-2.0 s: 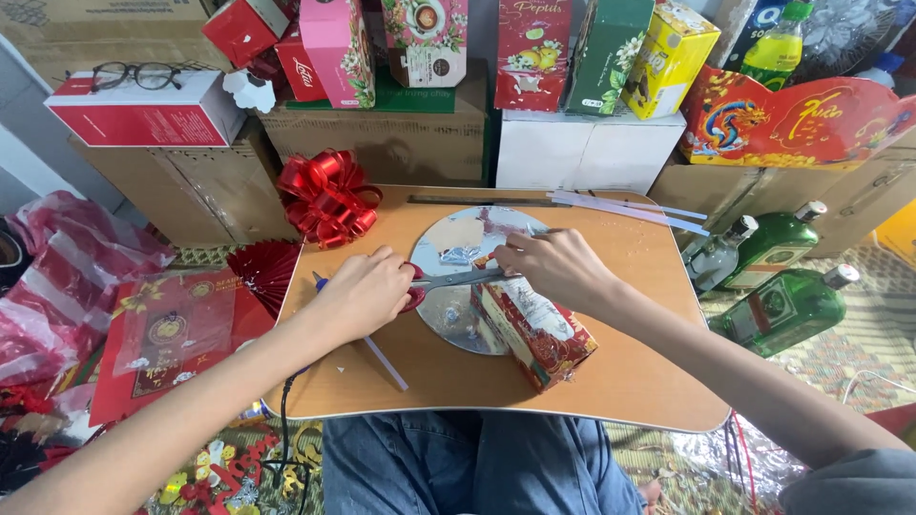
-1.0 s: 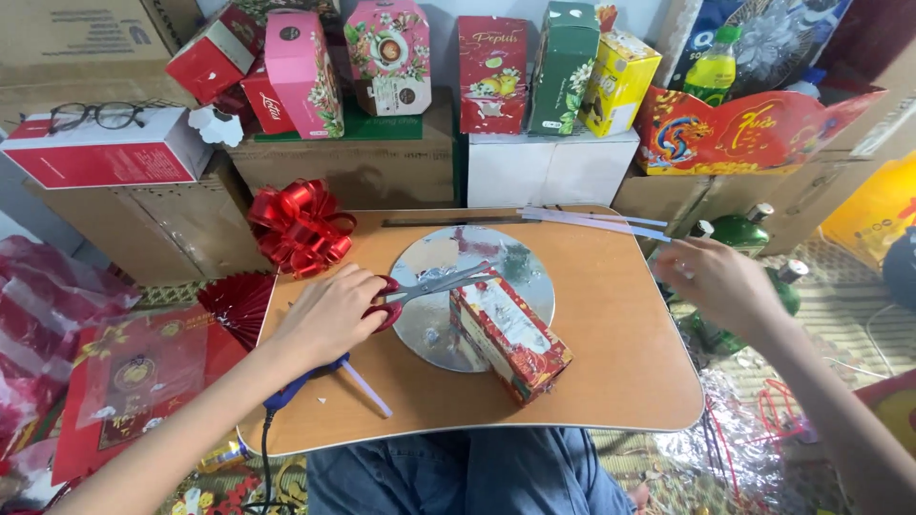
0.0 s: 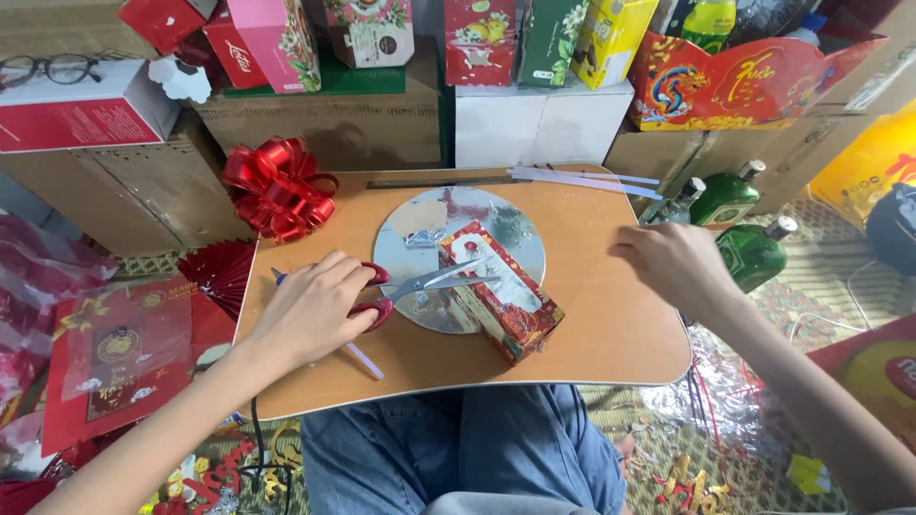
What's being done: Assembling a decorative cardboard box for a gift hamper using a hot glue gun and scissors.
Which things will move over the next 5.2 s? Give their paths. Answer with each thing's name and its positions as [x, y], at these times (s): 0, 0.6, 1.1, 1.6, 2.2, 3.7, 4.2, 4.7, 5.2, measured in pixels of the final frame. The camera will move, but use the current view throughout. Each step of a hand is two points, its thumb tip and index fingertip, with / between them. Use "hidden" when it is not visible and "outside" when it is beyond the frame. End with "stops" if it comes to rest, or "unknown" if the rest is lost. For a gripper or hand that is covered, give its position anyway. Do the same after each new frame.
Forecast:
red-handled scissors: [412, 286] [408, 306] [407, 313] [405, 310] [415, 293] [404, 295] [403, 299] [370, 304] [365, 282]
red floral tea box: [499, 290] [499, 290] [499, 290] [494, 298] [485, 301] [462, 310] [460, 312] [460, 312] [444, 308]
left hand: [376, 310]/[370, 279] [374, 334]/[362, 304] [375, 342]/[360, 320] [369, 338]/[357, 313] [372, 316]/[357, 297] [355, 310]/[339, 305] [360, 318]/[339, 322] [337, 335]/[320, 333] [339, 332]/[334, 322]
right hand: [619, 253]/[622, 252] [531, 293]/[528, 288] [508, 289]/[510, 284] [508, 279]/[513, 275] [508, 268]/[512, 266] [483, 275]/[482, 267] [531, 248]/[531, 237] [697, 257]/[714, 266] [464, 360]/[465, 284]

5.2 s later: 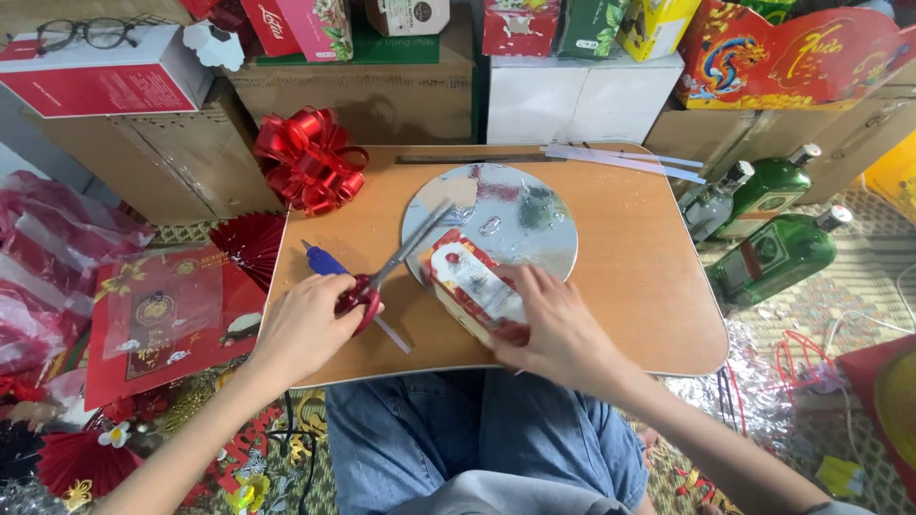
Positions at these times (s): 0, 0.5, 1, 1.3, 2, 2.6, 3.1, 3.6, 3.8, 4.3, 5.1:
red-handled scissors: [392, 262] [406, 215] [415, 191] stops
red floral tea box: [478, 293] [510, 277] [525, 273] [520, 278] [576, 248] [534, 258] [538, 246] [543, 257] [550, 253] [554, 261] [564, 259]
left hand: [365, 312]/[360, 300] [388, 259]/[374, 272] [400, 208]/[395, 205] [516, 249]/[514, 203] [159, 206]/[136, 201] [507, 209]/[493, 192] [486, 209]/[489, 211] [492, 206]/[502, 195] [498, 207]/[502, 207] [496, 208]/[510, 203] [492, 212]/[493, 226]
right hand: [493, 345]/[496, 268] [567, 316]/[554, 246] [554, 323]/[563, 256] [549, 325]/[556, 261] [604, 312]/[624, 238] [539, 324]/[558, 252] [513, 285]/[560, 221] [524, 284]/[564, 221] [527, 285]/[573, 220] [537, 285]/[579, 225] [528, 290]/[586, 240]

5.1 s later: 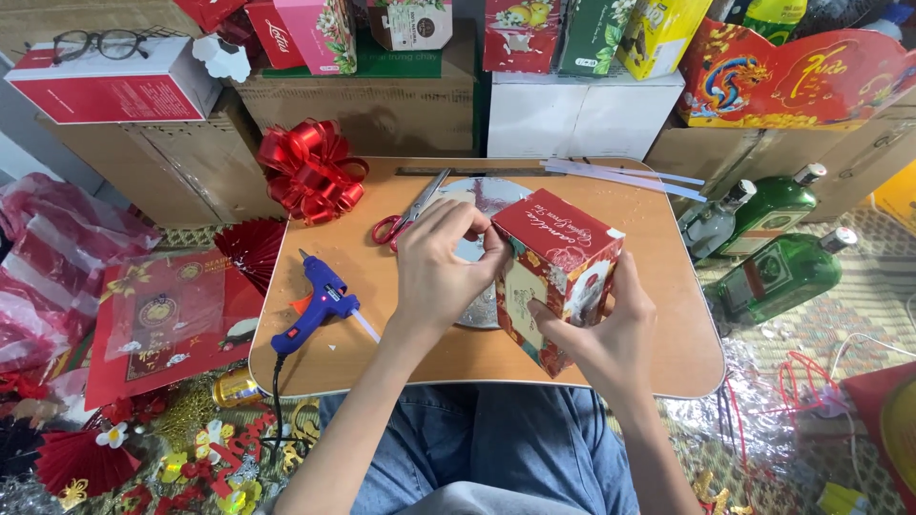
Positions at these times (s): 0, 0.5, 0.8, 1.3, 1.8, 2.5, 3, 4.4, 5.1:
red floral tea box: [554, 279] [544, 301] [549, 299] [555, 288] [561, 263] [529, 234] [516, 240] [498, 237] [497, 244]
left hand: [487, 228]/[488, 241] [475, 229]/[481, 237] [482, 242]/[483, 259] [505, 229]/[517, 227] [534, 241]/[532, 227] [537, 262]/[531, 249] [487, 220]/[479, 212] [522, 255]/[455, 164] [532, 255]/[445, 179]
right hand: [522, 306]/[581, 257] [541, 304]/[569, 257] [551, 306]/[576, 262] [538, 313]/[583, 252] [527, 296]/[578, 251] [515, 271]/[566, 231] [504, 283]/[548, 227] [533, 255]/[538, 251] [543, 252]/[538, 247]

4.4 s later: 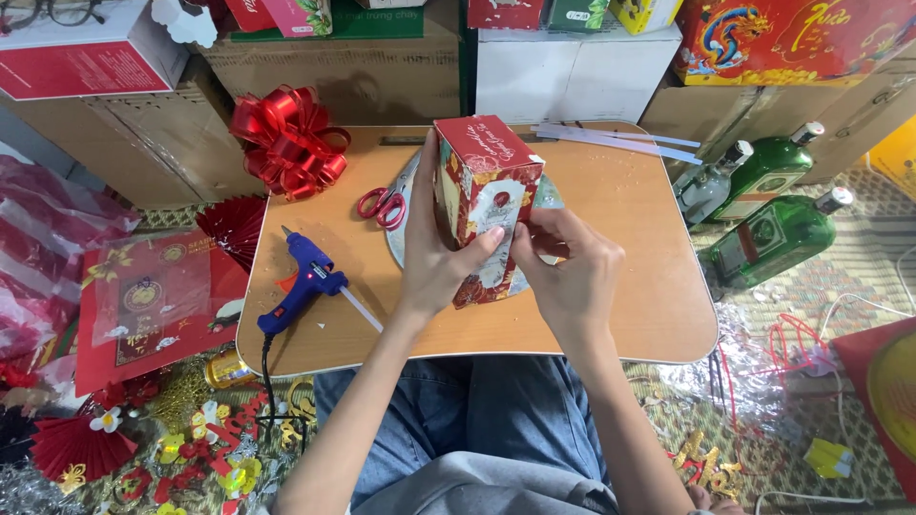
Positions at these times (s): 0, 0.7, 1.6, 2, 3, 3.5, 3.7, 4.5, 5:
red floral tea box: [484, 207] [483, 214] [505, 208] [506, 209] [508, 194] [508, 192] [514, 187] [556, 167] [498, 145]
left hand: [509, 225]/[434, 130] [519, 225]/[425, 146] [546, 237]/[455, 148] [547, 237]/[455, 147] [553, 235]/[446, 149] [556, 236]/[448, 149] [562, 244]/[466, 156] [524, 215]/[451, 135] [491, 200]/[470, 158]
right hand: [521, 225]/[527, 220] [531, 222]/[526, 217] [551, 227]/[547, 228] [555, 228]/[545, 228] [566, 223]/[551, 221] [565, 217]/[551, 219] [532, 238]/[541, 194] [552, 165]/[536, 149] [548, 188]/[534, 157]

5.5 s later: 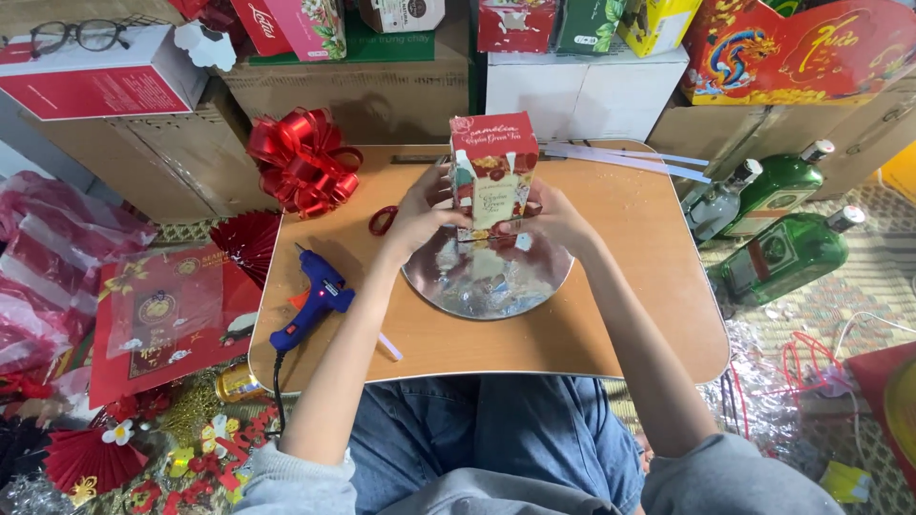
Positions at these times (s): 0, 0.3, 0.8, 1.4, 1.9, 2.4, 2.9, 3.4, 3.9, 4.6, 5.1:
red floral tea box: [494, 176] [494, 174] [512, 183] [499, 184] [497, 186] [497, 184] [500, 186] [514, 181] [572, 185] [539, 230] [539, 237]
blue hot glue gun: [321, 289] [321, 289] [321, 289] [321, 289] [321, 289] [321, 289] [321, 289] [321, 289] [327, 288] [407, 265] [434, 268]
round silver board: [487, 245] [487, 245] [490, 274] stops
left hand: [475, 228]/[463, 169] [469, 229]/[462, 166] [451, 231]/[454, 189] [471, 241]/[466, 189] [481, 243]/[466, 198] [486, 237]/[465, 192] [469, 245]/[454, 186] [313, 239]/[304, 242] [321, 318]/[305, 286] [401, 294]/[443, 307] [426, 300]/[456, 325]
right hand: [496, 235]/[501, 189] [493, 239]/[498, 181] [509, 245]/[518, 199] [497, 242]/[515, 201] [499, 238]/[513, 194] [499, 243]/[515, 205] [497, 238]/[514, 189] [502, 245]/[518, 198] [558, 216]/[544, 227] [573, 242]/[509, 249] [564, 254]/[507, 253]

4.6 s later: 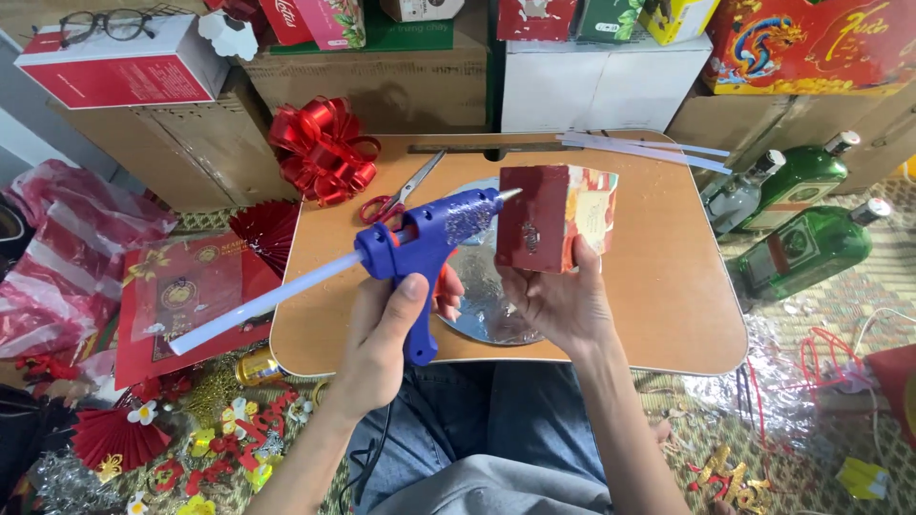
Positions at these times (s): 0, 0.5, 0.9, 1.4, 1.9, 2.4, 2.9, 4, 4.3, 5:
red floral tea box: [555, 217] [555, 224] [554, 225] [546, 229] [530, 232] [530, 230] [551, 229] [558, 233] [558, 233] [576, 227]
blue hot glue gun: [426, 246] [455, 249] [387, 247] [358, 287] [347, 290] stops
left hand: [421, 274]/[461, 290] [446, 280]/[475, 307] [405, 291]/[382, 252] [368, 313]/[339, 295] [455, 296]/[453, 267] [505, 279]/[503, 276] [498, 285]/[491, 293] [501, 285]/[494, 275] [498, 284]/[496, 284] [500, 281]/[508, 283]
right hand: [590, 228]/[524, 236] [581, 241]/[522, 241] [595, 241]/[524, 243] [590, 244]/[520, 250] [568, 250]/[497, 252] [554, 260]/[490, 259] [554, 263]/[497, 256] [568, 266]/[509, 249] [559, 273]/[503, 260] [591, 262]/[525, 240]

